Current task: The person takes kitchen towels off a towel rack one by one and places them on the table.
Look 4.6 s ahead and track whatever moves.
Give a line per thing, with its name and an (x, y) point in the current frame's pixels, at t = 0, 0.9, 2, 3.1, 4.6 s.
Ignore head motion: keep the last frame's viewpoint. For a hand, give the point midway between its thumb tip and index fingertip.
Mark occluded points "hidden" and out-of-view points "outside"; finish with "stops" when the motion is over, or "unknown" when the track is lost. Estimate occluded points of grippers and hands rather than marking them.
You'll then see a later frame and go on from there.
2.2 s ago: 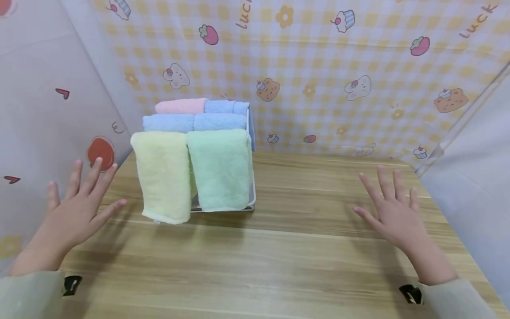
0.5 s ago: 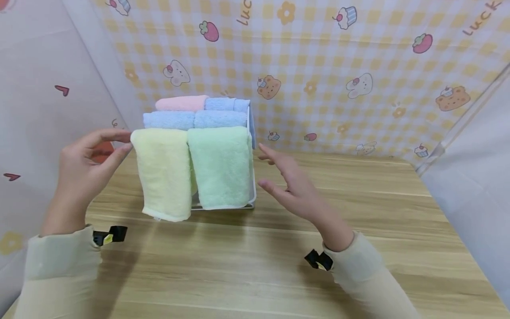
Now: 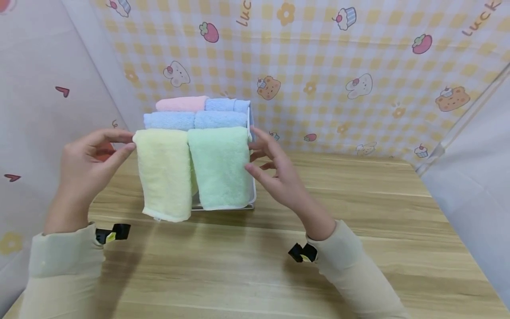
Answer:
light green towel: (221, 166) (221, 167) (227, 168) (239, 133) (307, 125)
left hand: (126, 141) (137, 138) stops
right hand: (244, 147) (222, 137) (228, 139) (253, 108) (328, 98)

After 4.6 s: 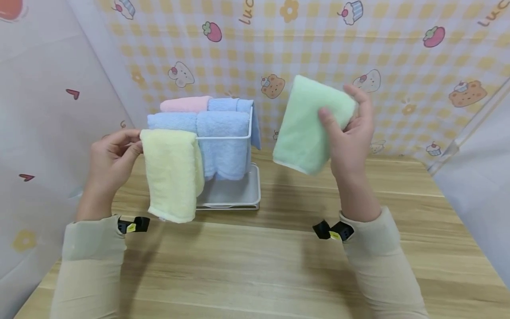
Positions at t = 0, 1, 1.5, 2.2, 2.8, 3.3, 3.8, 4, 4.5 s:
light green towel: (309, 124) (285, 157) (279, 166) (275, 173) stops
right hand: (331, 96) (298, 142) (290, 150) (283, 156) (285, 160) (285, 163) (296, 154) (297, 150) (270, 153)

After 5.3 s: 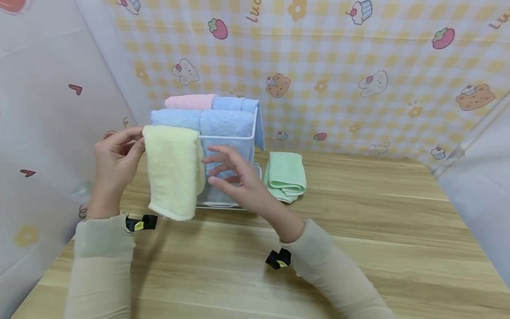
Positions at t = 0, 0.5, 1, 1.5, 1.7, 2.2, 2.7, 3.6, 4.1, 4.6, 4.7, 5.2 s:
pale yellow towel: (173, 171) (173, 171) (171, 172) (172, 171) (173, 171) (179, 168) (201, 167) (226, 163) (225, 151) (229, 139) (230, 138) (240, 126)
right hand: (204, 163) (189, 153) (172, 147) (171, 146) (172, 146) (182, 143) (207, 144) (234, 138) (242, 127) (251, 122) (253, 120) (265, 113)

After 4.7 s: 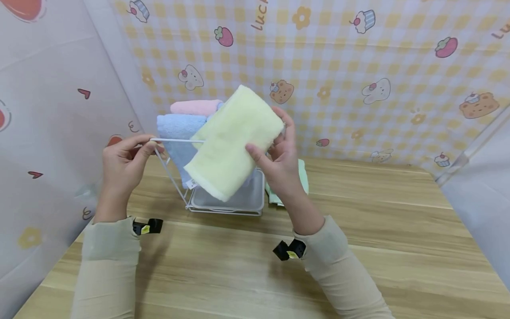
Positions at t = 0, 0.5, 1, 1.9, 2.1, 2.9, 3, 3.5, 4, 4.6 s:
pale yellow towel: (234, 143) (244, 131) (257, 122) (289, 118) (296, 119) (309, 132) (311, 134) (328, 155) (337, 174) (330, 187)
right hand: (257, 126) (269, 119) (283, 116) (320, 113) (327, 114) (338, 124) (340, 126) (347, 142) (351, 156) (331, 168)

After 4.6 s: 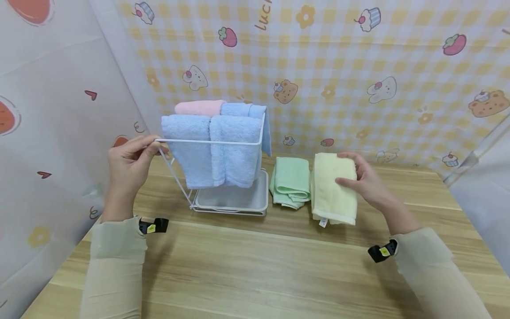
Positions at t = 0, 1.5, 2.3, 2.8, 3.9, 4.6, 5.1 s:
pale yellow towel: (334, 188) (327, 185) (332, 167) stops
left hand: (156, 141) (155, 140) (156, 140) (156, 141) (158, 142) (164, 148) (166, 156)
right hand: (335, 168) (326, 168) (329, 167) (312, 148) (236, 121) (236, 129) (237, 127)

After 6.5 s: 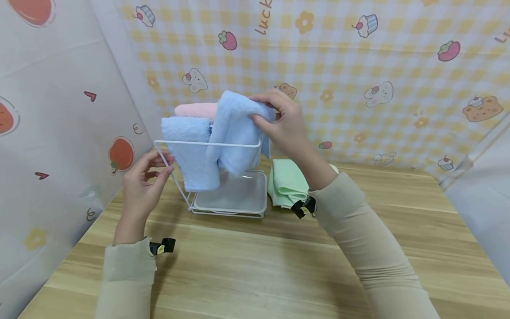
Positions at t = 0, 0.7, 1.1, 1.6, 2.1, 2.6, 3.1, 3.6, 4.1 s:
light blue towel: (240, 131) (247, 117) (254, 107) (264, 102) (275, 97) (290, 93) (311, 96) (346, 127) (375, 170)
right hand: (248, 107) (266, 89) (280, 83) (294, 82) (310, 84) (327, 83) (349, 87) (376, 110) (401, 145)

